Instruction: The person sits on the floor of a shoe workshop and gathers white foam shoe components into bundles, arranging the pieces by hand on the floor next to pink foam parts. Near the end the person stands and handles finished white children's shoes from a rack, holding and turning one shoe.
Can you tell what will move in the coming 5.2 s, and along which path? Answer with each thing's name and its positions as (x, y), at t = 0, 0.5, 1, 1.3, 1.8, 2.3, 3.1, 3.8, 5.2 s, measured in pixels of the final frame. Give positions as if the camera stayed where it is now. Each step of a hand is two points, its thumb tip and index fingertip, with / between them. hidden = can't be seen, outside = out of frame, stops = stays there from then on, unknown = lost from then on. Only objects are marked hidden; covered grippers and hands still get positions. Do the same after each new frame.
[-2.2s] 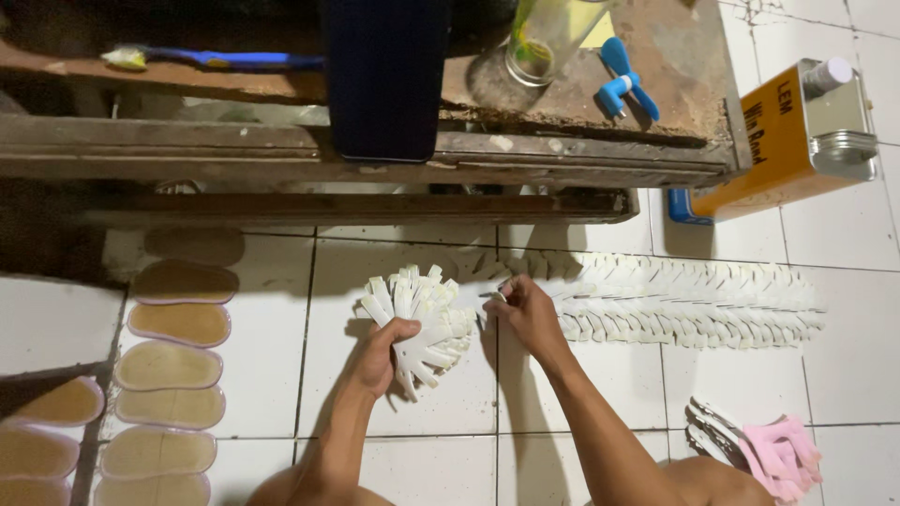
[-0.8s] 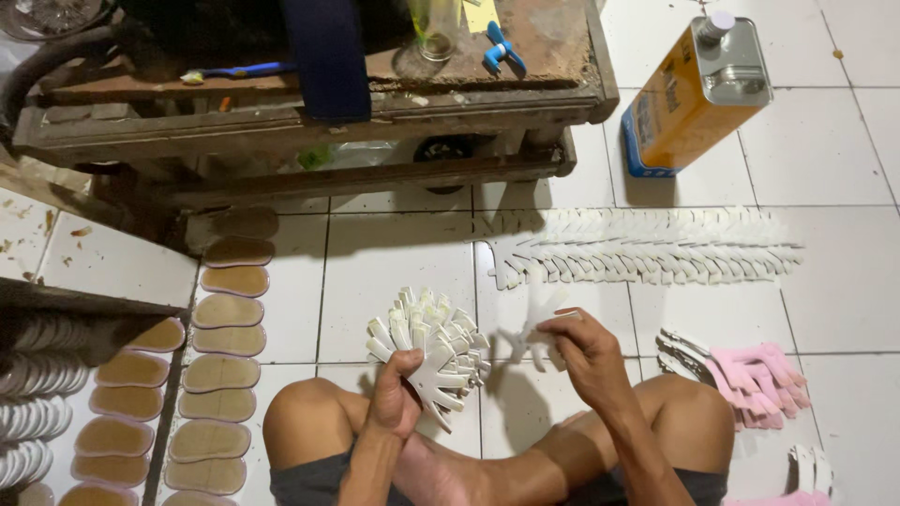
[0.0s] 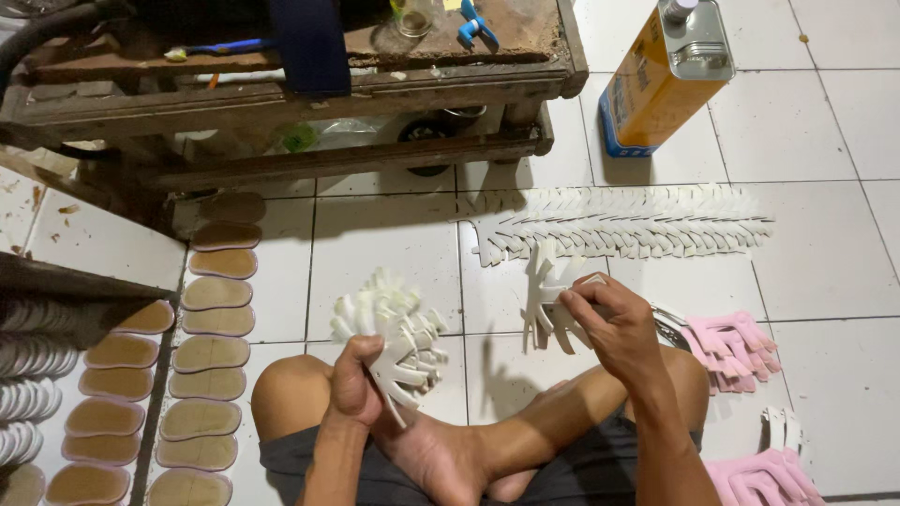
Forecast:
bundle of white foam shoe uppers: (390, 337) (467, 355) (423, 368) (457, 385) (456, 376) (404, 321) (384, 324) stops
single white foam shoe upper: (554, 295) (514, 344) (540, 335) (520, 356) hidden hidden hidden hidden hidden
left hand: (375, 340)/(412, 321) (452, 358)/(479, 343) (408, 378)/(432, 348) (451, 404)/(463, 378) (447, 388)/(462, 359) (421, 318)/(412, 321) (494, 226)/(470, 225) (506, 217)/(494, 222) (495, 245)/(490, 237)
right hand: (567, 297)/(570, 297) (523, 345)/(520, 339) (557, 337)/(575, 273) (530, 355)/(526, 330) (510, 362)/(500, 320) (518, 322)/(515, 304) (563, 218)/(614, 200) (581, 207)/(591, 208) (572, 247)/(561, 251)

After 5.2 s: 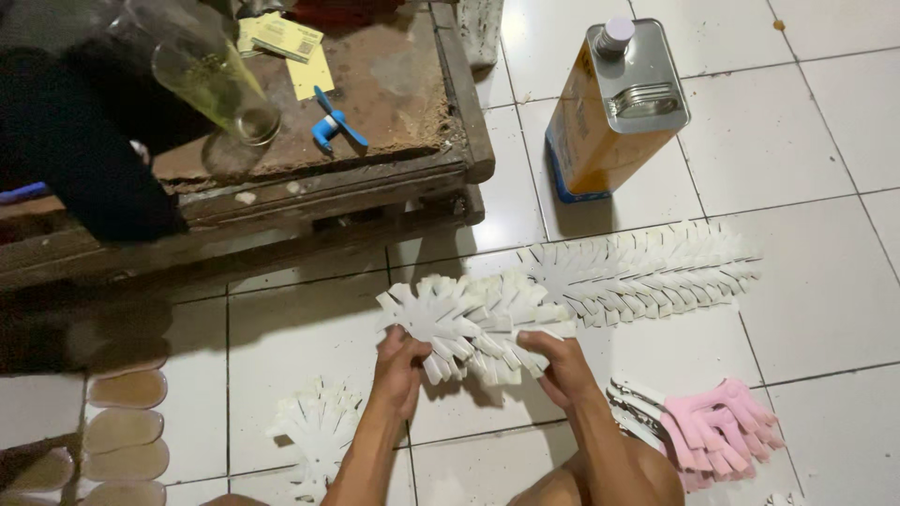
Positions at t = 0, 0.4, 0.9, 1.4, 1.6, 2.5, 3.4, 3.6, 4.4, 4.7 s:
bundle of white foam shoe uppers: (475, 326) (488, 391) outside outside outside outside outside outside outside outside
left hand: (428, 340)/(422, 328) (435, 403)/(440, 391) outside outside outside outside outside outside outside outside
right hand: (520, 330)/(511, 331) (554, 405)/(528, 375) outside outside outside outside outside outside outside outside

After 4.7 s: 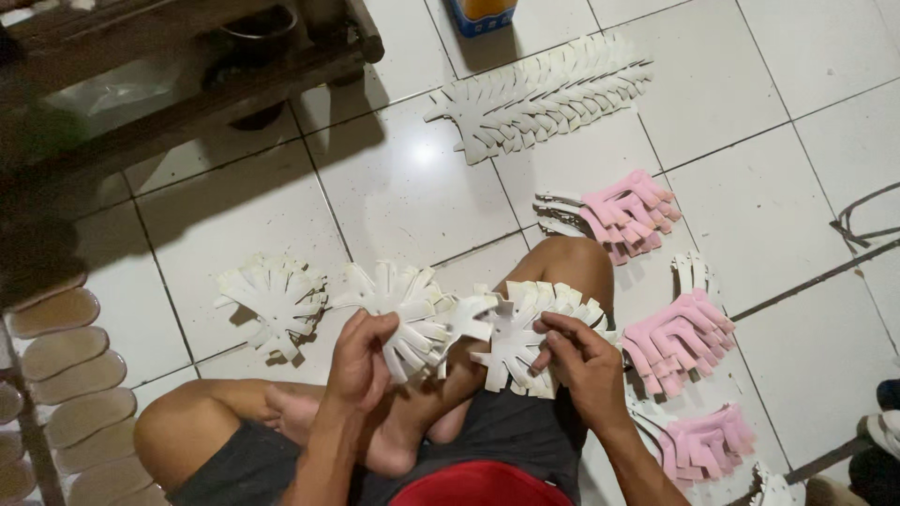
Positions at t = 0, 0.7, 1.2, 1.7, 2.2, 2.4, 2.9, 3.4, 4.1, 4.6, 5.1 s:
bundle of white foam shoe uppers: (471, 327) (500, 335) (470, 334) (501, 328) (453, 343) (452, 342) (510, 332) (482, 336) (507, 338) (494, 349) (531, 340)
left hand: (395, 316)/(404, 305) (449, 346)/(471, 340) (412, 340)/(428, 336) (466, 331)/(476, 324) (389, 354)/(403, 339) (389, 366)/(402, 346) (491, 348)/(487, 338) (435, 352)/(440, 325) (486, 359)/(493, 354) (452, 369)/(470, 358) (521, 363)/(517, 347)
right hand: (553, 336)/(542, 318) (509, 346)/(504, 331) (517, 340)/(511, 341) (521, 340)/(506, 331) (512, 343)/(507, 324) (515, 345)/(505, 328) (553, 351)/(552, 330) (550, 353)/(549, 329) (553, 350)/(540, 340) (555, 351)/(539, 336) (592, 341)/(611, 317)

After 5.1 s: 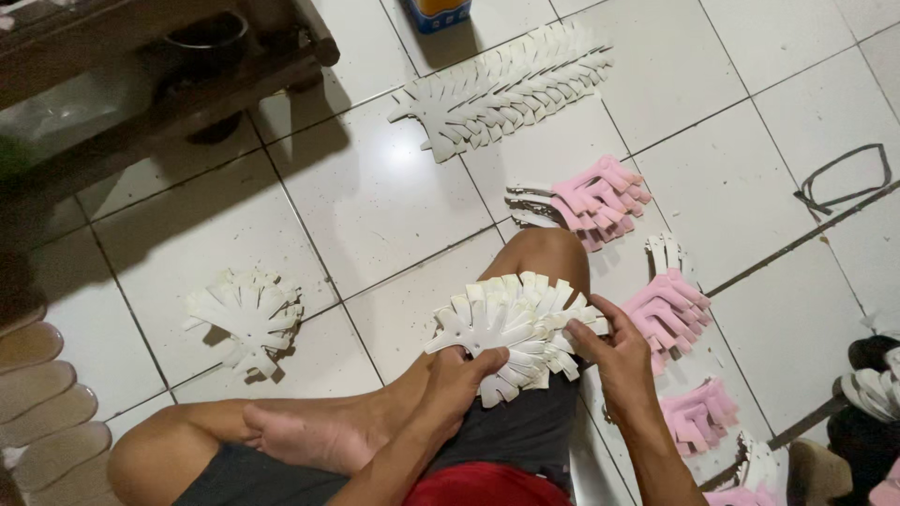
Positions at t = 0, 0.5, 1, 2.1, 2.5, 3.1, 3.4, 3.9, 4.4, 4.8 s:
bundle of white foam shoe uppers: (245, 320) (245, 320) (245, 320) (245, 320) (245, 320) (245, 320) (245, 320) (260, 301) (262, 310) (314, 250)
bundle of white foam shoe uppers: (512, 332) (491, 328) (469, 333) (374, 338) (431, 324) (389, 280) (353, 231) (351, 235) (350, 236) (366, 230)
left hand: (503, 355)/(499, 340) (461, 342)/(472, 323) (443, 364)/(460, 344) (366, 349)/(388, 334) (434, 343)/(448, 332) (402, 295)/(406, 278) (288, 277)/(228, 267) (288, 312)/(263, 315) (294, 322)/(268, 321) (318, 264)/(314, 238)
right hand: (571, 327)/(589, 302) (571, 315)/(567, 303) (546, 322)/(546, 308) (565, 291)/(563, 280) (509, 315)/(496, 302) (456, 257)/(429, 256) (369, 216)/(365, 209) (354, 220)/(382, 195) (354, 223)/(375, 199) (366, 222)/(374, 193)

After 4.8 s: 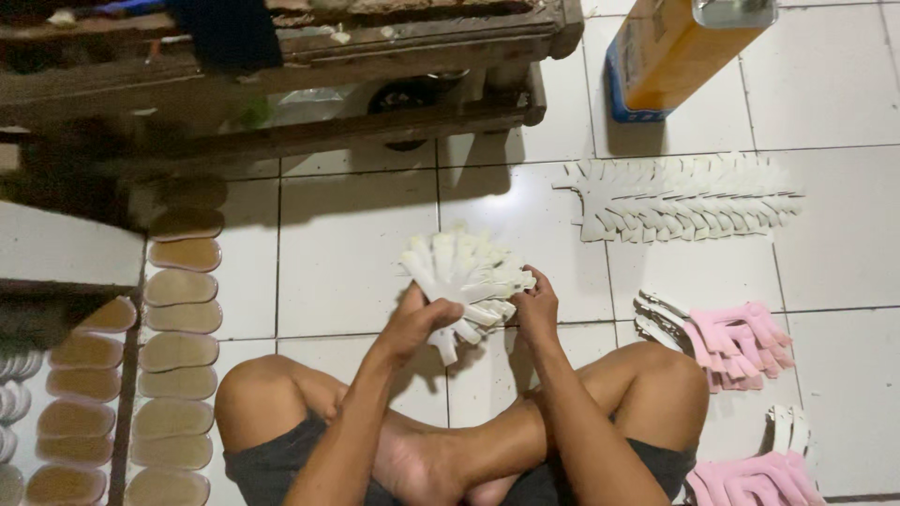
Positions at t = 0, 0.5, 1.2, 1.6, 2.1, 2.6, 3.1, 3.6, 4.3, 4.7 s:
bundle of white foam shoe uppers: (453, 284) (481, 277) (389, 263) (384, 269) stops
bundle of white foam shoe uppers: (499, 281) (501, 284) (400, 270) hidden hidden hidden hidden hidden hidden hidden
bundle of white foam shoe uppers: hidden hidden (604, 204) (604, 204) (604, 204) (573, 216) (534, 238) (541, 229) (532, 225) (527, 220)
left hand: (457, 302)/(456, 273) (485, 296)/(474, 284) (398, 273)/(354, 270) (473, 288)/(452, 252) (603, 232)/(593, 210) (581, 203)/(560, 211) (543, 230)/(537, 224) (537, 226)/(537, 210) (510, 227)/(512, 237) (487, 217)/(495, 228)
right hand: (504, 276)/(519, 251) (545, 265)/(534, 257) (488, 257)/(503, 244) (611, 222)/(656, 206) (634, 204)/(689, 188) (625, 201)/(627, 199) (588, 217)/(591, 205) (649, 204)/(606, 209) (588, 209)/(587, 214) (596, 208)/(595, 210)

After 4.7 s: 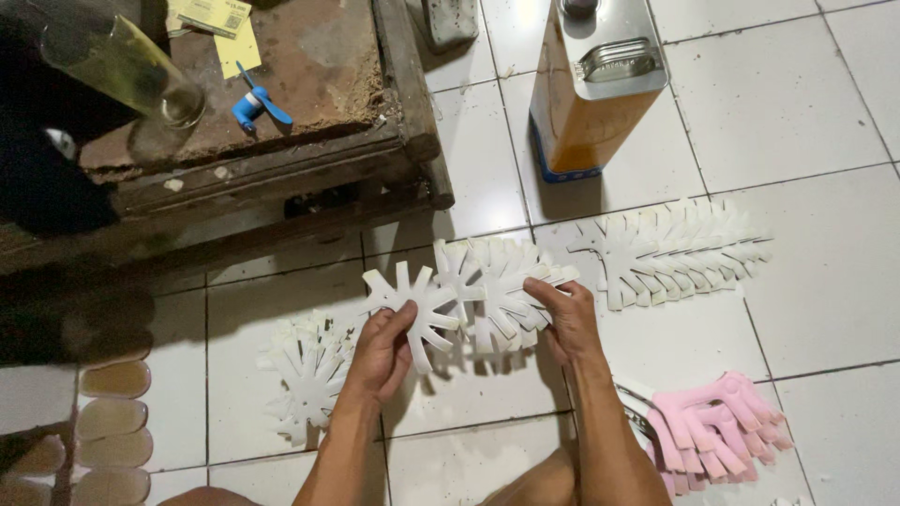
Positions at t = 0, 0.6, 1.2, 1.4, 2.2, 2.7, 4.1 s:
bundle of white foam shoe uppers: (467, 298) (479, 299) (487, 295) (484, 299) (490, 289) (478, 296) (447, 303)
left hand: (411, 310)/(424, 318) (446, 298)/(447, 317) (461, 299)/(469, 302) (457, 298)/(433, 293) (484, 301)/(480, 292) (454, 307)/(447, 305) (428, 307)/(442, 305)
right hand: (531, 283)/(534, 282) (519, 292)/(520, 287) (512, 292)/(511, 287) (508, 295)/(506, 293) (518, 287)/(516, 283) (521, 283)/(519, 286) (527, 276)/(524, 302)

